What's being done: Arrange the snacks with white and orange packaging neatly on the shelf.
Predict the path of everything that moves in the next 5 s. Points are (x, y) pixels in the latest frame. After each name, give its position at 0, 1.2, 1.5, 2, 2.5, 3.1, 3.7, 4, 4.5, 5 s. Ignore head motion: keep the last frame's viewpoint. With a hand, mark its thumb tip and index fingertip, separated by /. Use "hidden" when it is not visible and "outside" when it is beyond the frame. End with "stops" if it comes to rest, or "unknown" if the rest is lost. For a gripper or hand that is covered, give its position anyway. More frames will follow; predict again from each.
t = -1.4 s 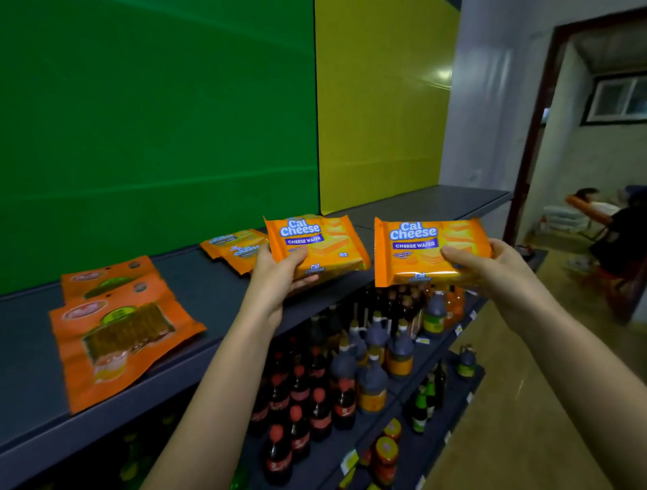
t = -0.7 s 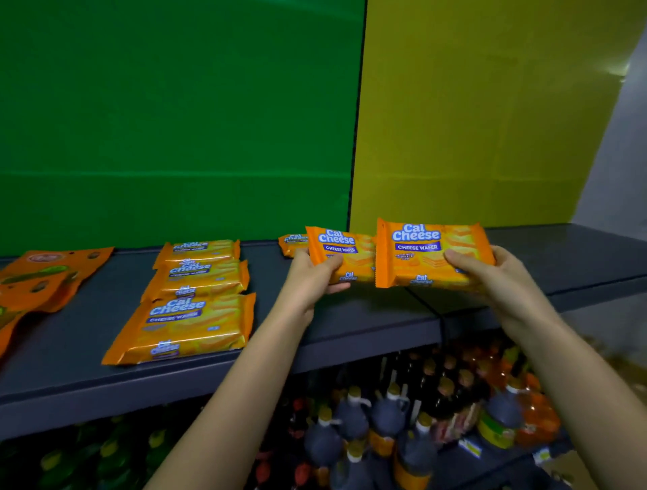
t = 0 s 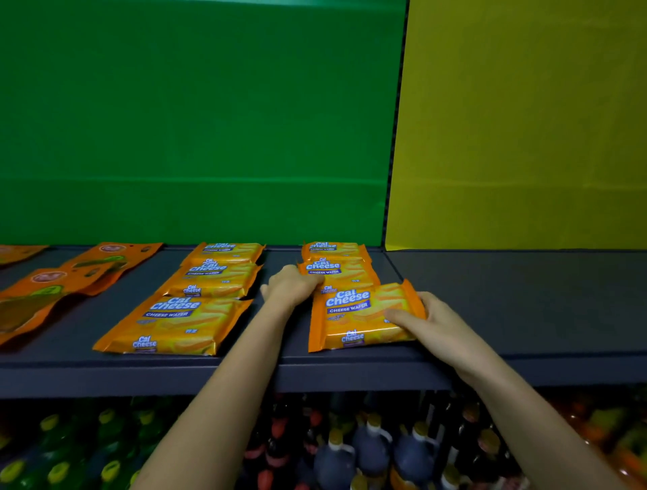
Cal Cheese wafer pack: (365, 314) (314, 316) stops
left hand: (320, 273)/(303, 281) outside outside unknown
right hand: (382, 309)/(392, 299) (90, 285)/(94, 268) outside outside outside outside outside outside outside outside

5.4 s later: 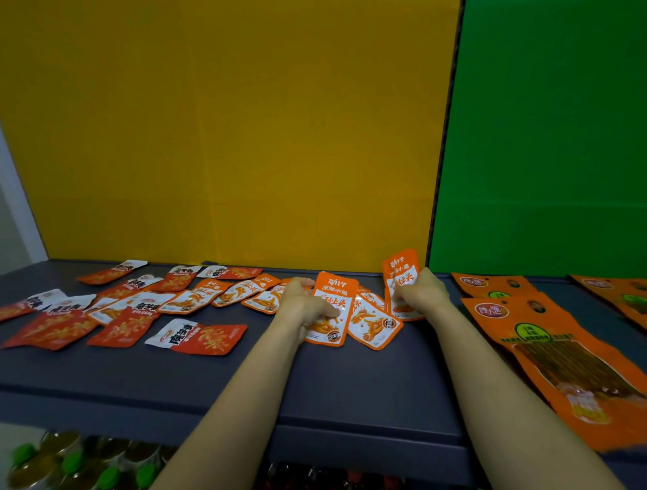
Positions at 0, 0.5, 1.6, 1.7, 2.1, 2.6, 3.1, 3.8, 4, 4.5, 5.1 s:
orange and white snack pouch: (404, 285) (384, 287) (378, 297) (380, 296) (380, 289) (443, 270) outside hidden hidden hidden outside
orange and white snack pouch: hidden hidden (356, 298) (357, 299) (360, 293) (407, 269) outside hidden hidden hidden outside
orange and white snack pouch: (391, 288) (391, 288) (347, 302) (349, 303) (356, 299) (400, 264) outside outside hidden outside outside
orange and white snack pouch: (331, 308) (266, 272) (290, 285) (291, 286) (305, 289) (306, 265) (510, 315) outside outside outside outside
orange and white snack pouch: (372, 324) (310, 289) (279, 313) (278, 315) (282, 327) (297, 311) (515, 394) outside outside outside outside
orange and white snack pouch: (269, 298) hidden (304, 287) (307, 290) hidden hidden hidden hidden hidden hidden hidden
left hand: (340, 314)/(318, 285) (278, 275)/(279, 266) (298, 287)/(282, 274) (298, 288)/(282, 275) (310, 293)/(294, 273) (314, 258)/(300, 256) (550, 315)/(514, 301) outside outside outside outside
right hand: (397, 289)/(412, 278) (376, 293)/(376, 286) (364, 309)/(372, 293) (364, 310)/(373, 293) (370, 303)/(374, 290) (415, 275)/(419, 263) outside unknown

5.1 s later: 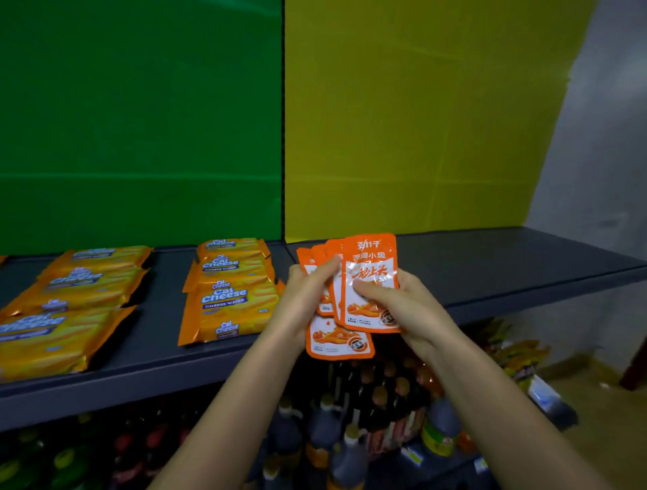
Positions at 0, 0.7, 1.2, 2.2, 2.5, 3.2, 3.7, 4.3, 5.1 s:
orange and white snack pouch: (369, 283) (360, 233) (321, 253) (316, 249) stops
orange and white snack pouch: (340, 281) (305, 216) (288, 214) (333, 229) (350, 250) (341, 265) (344, 263) stops
orange and white snack pouch: (330, 280) hidden hidden (306, 234) (278, 226) (291, 238) (320, 248) (366, 265) (366, 296)
orange and white snack pouch: (316, 280) hidden hidden hidden hidden hidden (299, 235) (293, 236) (320, 235)
orange and white snack pouch: (340, 336) (282, 256) (265, 249) (303, 266) (271, 257) (284, 270) (311, 286) (289, 279) (315, 276)
orange and white snack pouch: hidden hidden hidden hidden hidden hidden hidden (306, 238) (332, 231)
left hand: (341, 257)/(326, 267) (286, 214)/(291, 226) (273, 213)/(275, 225) (305, 225)/(309, 234) (271, 218)/(279, 229) (283, 228)/(289, 238) (318, 235)/(308, 236) (290, 225)/(284, 232) (319, 224)/(315, 230)
right hand: (351, 281)/(348, 271) (354, 226)/(353, 228) (323, 244)/(335, 244) (326, 227)/(323, 229) (340, 250)/(351, 246) (335, 258)/(348, 259) (320, 236)/(333, 256) (369, 253)/(376, 268) (369, 240)/(373, 261)

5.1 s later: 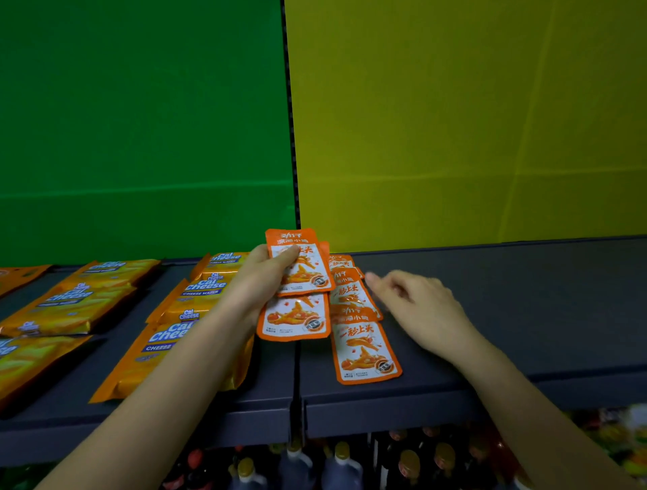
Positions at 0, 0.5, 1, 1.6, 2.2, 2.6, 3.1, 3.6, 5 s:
orange and white snack pouch: (299, 262) (396, 245) (422, 252) (412, 263) (434, 260) (456, 258) (456, 258) (456, 258) hidden
orange and white snack pouch: (294, 314) (397, 291) (341, 265) (346, 267) (415, 278) (467, 237) (437, 272) (438, 283) hidden
orange and white snack pouch: (323, 255) (335, 245) (345, 236) (343, 238) (395, 241) (412, 290) (473, 334) (474, 336) hidden
left hand: (302, 245)/(302, 252) (386, 257)/(399, 250) (347, 245)/(328, 237) (351, 243)/(328, 235) (412, 244)/(386, 235) (411, 272)/(396, 254) (472, 306)/(437, 277) (474, 311)/(443, 289) unknown
right hand: (364, 272)/(377, 299) (388, 245)/(390, 252) (421, 250)/(435, 254) (419, 257)/(429, 257) (415, 258)/(432, 282) (468, 224)/(467, 245) (437, 258)/(436, 275) (431, 269)/(462, 281) outside

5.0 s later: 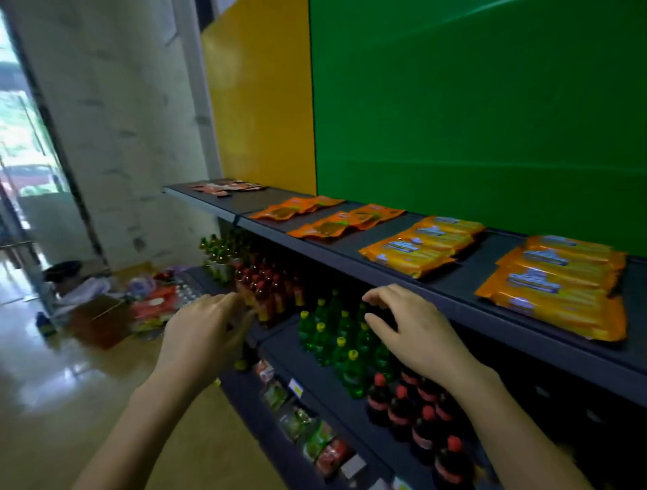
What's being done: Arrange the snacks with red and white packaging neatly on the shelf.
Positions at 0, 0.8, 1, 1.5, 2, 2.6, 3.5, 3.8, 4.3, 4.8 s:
orange and white snack pouch: hidden hidden hidden hidden hidden (197, 180) (220, 190) (223, 187) (210, 170) (216, 176)
orange and white snack pouch: hidden hidden hidden hidden hidden (217, 183) (227, 185) (230, 184) (253, 188) (248, 180)
left hand: (252, 313)/(234, 324) (151, 256)/(141, 262) (140, 237)/(134, 241) (122, 223)/(121, 224) (143, 199)/(146, 201) (190, 178)/(193, 178) (221, 187)/(217, 186) (221, 185)/(223, 181) (212, 167)/(211, 167) (215, 173)/(218, 171)
right hand: (362, 306)/(358, 289) (218, 246)/(219, 241) (200, 234)/(201, 230) (168, 212)/(170, 212) (178, 193)/(181, 192) (219, 177)/(225, 177) (226, 187)/(228, 184) (228, 187)/(230, 186) (249, 186)/(260, 190) (246, 182)/(253, 179)

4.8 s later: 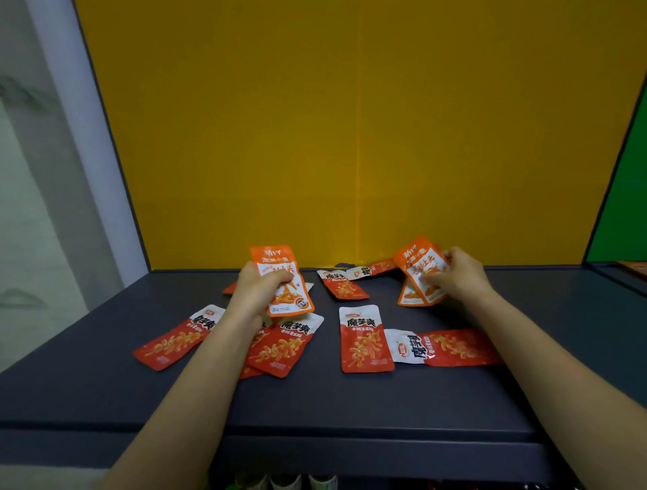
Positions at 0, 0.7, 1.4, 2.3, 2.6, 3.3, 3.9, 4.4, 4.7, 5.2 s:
orange and white snack pouch: (281, 281) (425, 287) outside outside outside hidden outside outside outside outside
orange and white snack pouch: (425, 269) outside hidden hidden hidden hidden hidden outside outside outside
orange and white snack pouch: (412, 290) outside hidden hidden hidden hidden hidden outside outside outside
left hand: (291, 273)/(286, 264) (441, 274)/(443, 262) outside unknown
right hand: (422, 276)/(436, 262) outside unknown

